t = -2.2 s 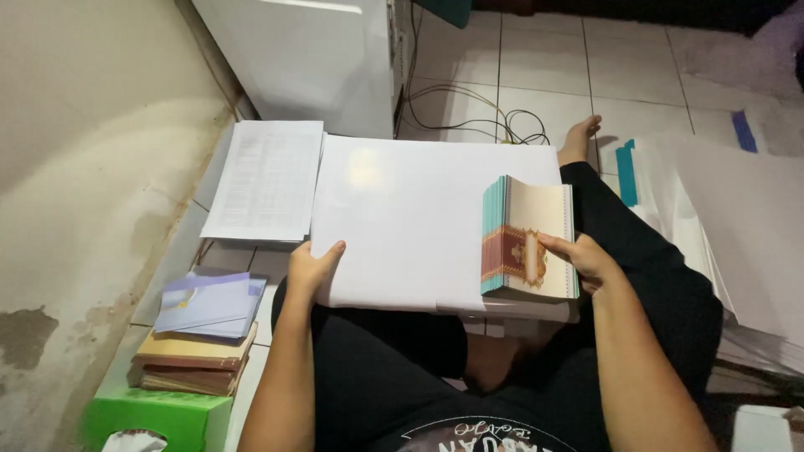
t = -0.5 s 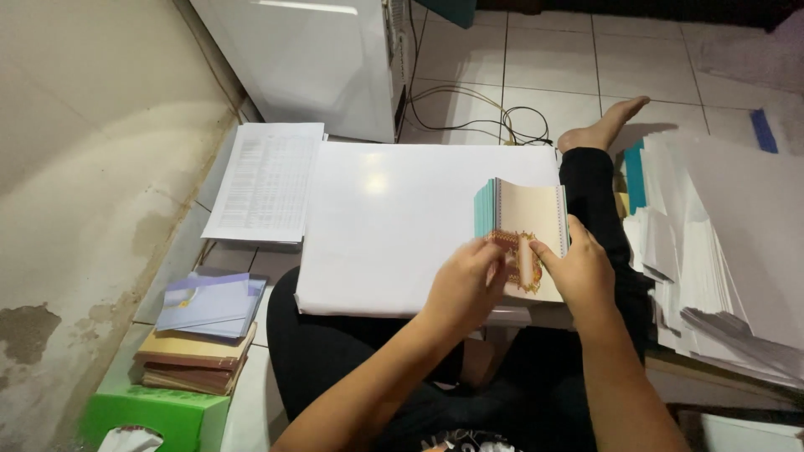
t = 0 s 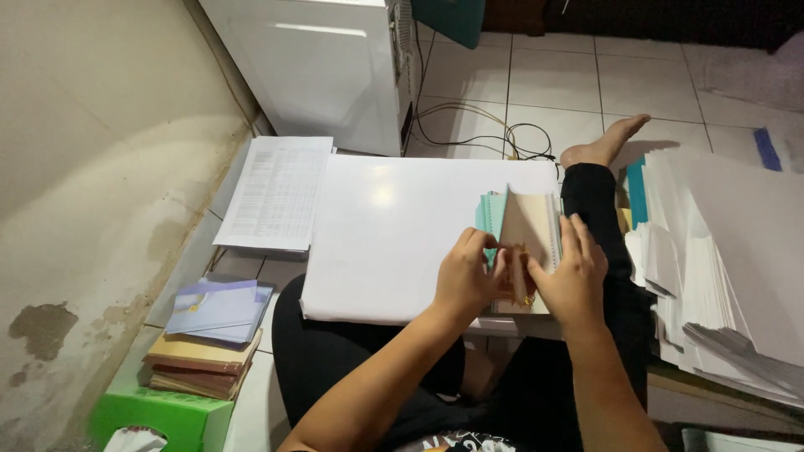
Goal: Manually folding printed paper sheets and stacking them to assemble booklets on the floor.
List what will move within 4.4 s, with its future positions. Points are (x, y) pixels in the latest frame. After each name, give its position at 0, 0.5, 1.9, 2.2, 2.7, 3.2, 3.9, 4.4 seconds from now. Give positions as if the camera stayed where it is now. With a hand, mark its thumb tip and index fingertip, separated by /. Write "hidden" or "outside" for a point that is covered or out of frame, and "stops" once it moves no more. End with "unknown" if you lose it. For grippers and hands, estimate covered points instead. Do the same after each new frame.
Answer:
cream and teal printed card: (525, 249) (471, 246) (398, 249) (401, 253) (400, 251) (395, 254) stops
left hand: (502, 254)/(494, 247) (421, 244)/(425, 245) (342, 261)/(321, 232) (339, 264)/(326, 232) (334, 262)/(329, 239) (366, 262)/(361, 239) (374, 244)/(360, 217) (346, 234)/(316, 229)
right hand: (528, 261)/(561, 216) (519, 267)/(512, 245) (426, 313)/(428, 262) (391, 293)/(401, 261) (393, 283)/(405, 250) (403, 289)/(397, 254) (400, 250)/(399, 219) (609, 270)/(616, 255)

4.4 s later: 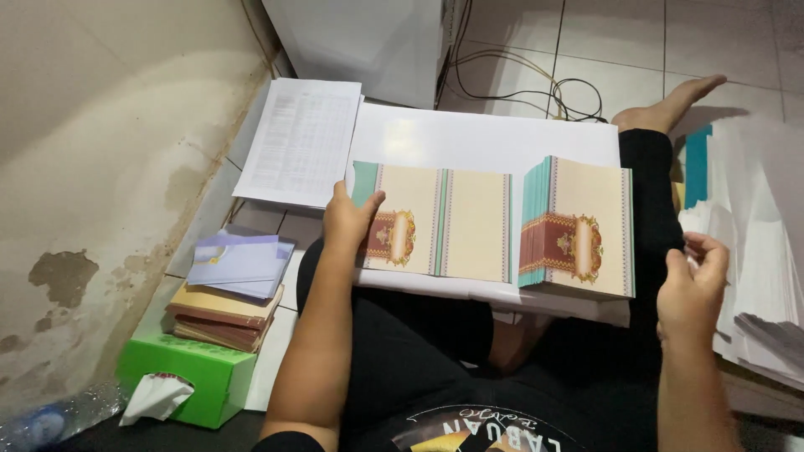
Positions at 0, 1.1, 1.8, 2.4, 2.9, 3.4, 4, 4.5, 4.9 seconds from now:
white lap board: (484, 203) (511, 219) stops
stack of folded printed cards: (577, 226) (613, 230) (625, 245) stops
cream and teal printed card: (435, 221) (471, 249) (471, 255) (464, 252) (465, 250) (472, 247) (470, 250) (459, 250) (469, 249)
left hand: (381, 193)/(346, 185) (406, 215)/(372, 214) (415, 226)/(386, 205) (446, 252)/(433, 222) (434, 232)/(411, 200) (453, 247)/(432, 211) (433, 234)/(413, 204) (432, 234)/(412, 204) (415, 221)/(393, 194)
right hand: (678, 252)/(689, 236) (644, 259)/(640, 256) (520, 259)/(512, 229) (457, 244)/(467, 212) (453, 228)/(463, 196) (457, 249)/(467, 216) (455, 231)/(463, 198) (454, 227)/(461, 195) (468, 271)/(474, 235)

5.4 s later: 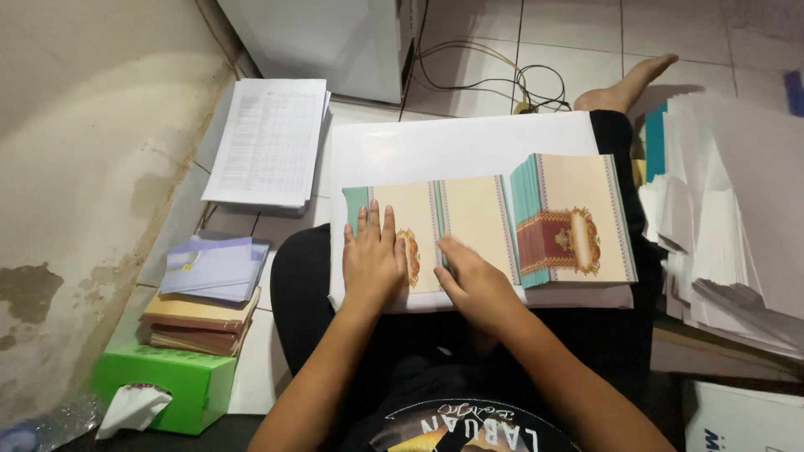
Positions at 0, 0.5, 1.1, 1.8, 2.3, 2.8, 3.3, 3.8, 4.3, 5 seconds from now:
cream and teal printed card: (432, 235) (429, 237) (374, 244) (374, 244) (374, 244) (374, 244) hidden hidden hidden hidden
cream and teal printed card: (583, 217) (580, 219) (521, 196) (447, 231) (389, 244) (422, 233) (428, 232) stops
left hand: (402, 239)/(390, 209) (397, 240)/(386, 208) (434, 247)/(429, 210) (419, 245)/(410, 253) (407, 262)/(406, 250) (399, 233)/(388, 233) (380, 227)/(360, 221) (376, 224)/(358, 219) stops
right hand: (435, 272)/(437, 241) (578, 246)/(627, 234) (542, 213)/(547, 204) (438, 277)/(442, 258) (463, 267)/(458, 268) (469, 265)/(496, 208) (503, 267)/(492, 207) (472, 269)/(443, 242) (474, 272)/(445, 238) (453, 279)/(441, 242)

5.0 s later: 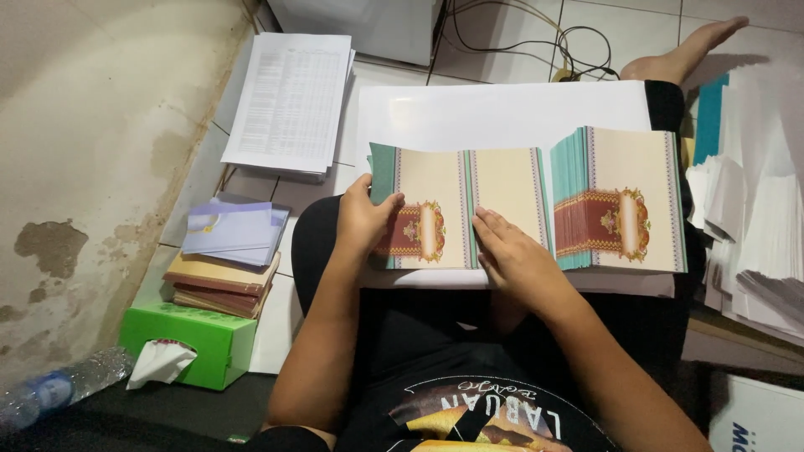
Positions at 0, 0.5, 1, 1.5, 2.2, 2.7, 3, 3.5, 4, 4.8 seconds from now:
left hand: (401, 197)/(383, 193) (405, 198)/(385, 193) (405, 199)/(385, 191) (397, 223)/(399, 202) (396, 224)/(399, 195) (433, 218)/(403, 192) (432, 222)/(412, 187) (441, 209)/(418, 169) (443, 197)/(403, 160) (444, 200)/(401, 162)
right hand: (482, 258)/(472, 219) (483, 259)/(473, 220) (474, 253)/(469, 217) (470, 252)/(467, 220) (471, 241)/(471, 208) (464, 243)/(464, 205) (460, 210)/(458, 176) (453, 198)/(457, 162) (454, 226)/(458, 188) (449, 197)/(454, 161)

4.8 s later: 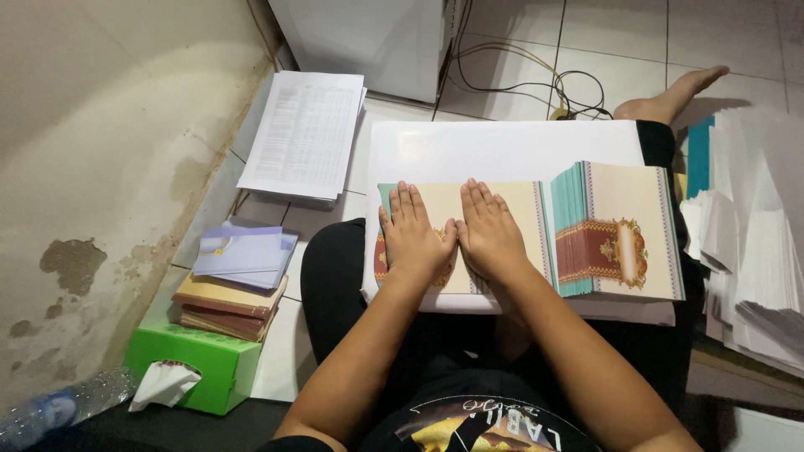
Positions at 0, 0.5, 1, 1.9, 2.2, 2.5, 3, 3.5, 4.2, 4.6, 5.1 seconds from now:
left hand: (453, 226)/(412, 189) (455, 269)/(432, 232) (445, 206)/(413, 178) (440, 210)/(414, 181) (440, 210)/(414, 180) (441, 211)/(413, 181) (445, 214)/(421, 184) (437, 214)/(418, 185) (441, 216)/(417, 185) (439, 215)/(417, 185) (451, 246)/(443, 212)
right hand: (458, 223)/(463, 189) (461, 225)/(465, 192) (462, 225)/(466, 193) (467, 207)/(471, 180) (470, 250)/(477, 217) (454, 224)/(464, 193) (470, 233)/(479, 201) (470, 235)/(478, 202) (456, 262)/(466, 224) (456, 221)/(466, 187) (463, 230)/(468, 198)

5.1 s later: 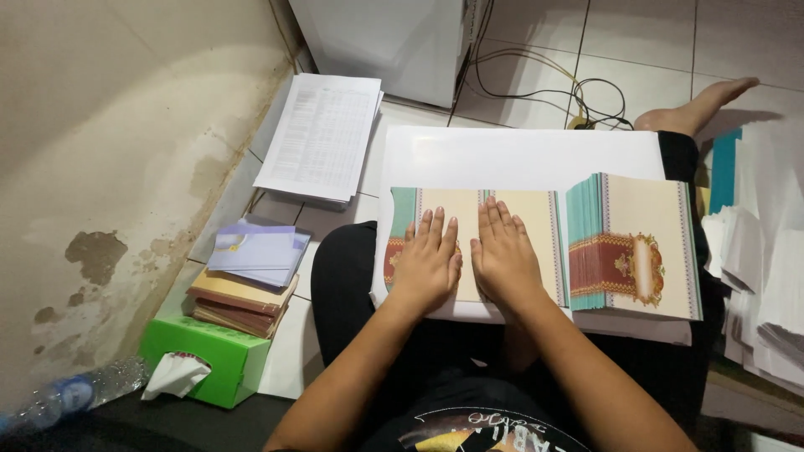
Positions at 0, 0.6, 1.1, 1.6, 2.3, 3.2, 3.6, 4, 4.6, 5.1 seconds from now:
cream and teal printed card: hidden hidden hidden hidden (522, 211) (471, 248) stops
cream and teal printed card: (476, 245) (477, 245) (476, 246) (464, 247) (522, 215) hidden hidden hidden hidden hidden
left hand: (462, 255)/(455, 221) (451, 203)/(424, 179) (443, 205)/(422, 186) (412, 197)/(401, 196) (409, 212)/(423, 210) (422, 306)/(415, 304) (452, 245)/(436, 217) (450, 247)/(431, 217) (446, 248)/(431, 219) (442, 249)/(430, 216)
right hand: (474, 239)/(481, 208) (475, 240)/(483, 208) (464, 318)/(455, 262) (467, 296)/(446, 268) (545, 267)/(548, 245) (462, 267)/(470, 235) (464, 265)/(466, 231) (605, 252)/(621, 228) (597, 250)/(627, 237) (661, 248)/(656, 274)

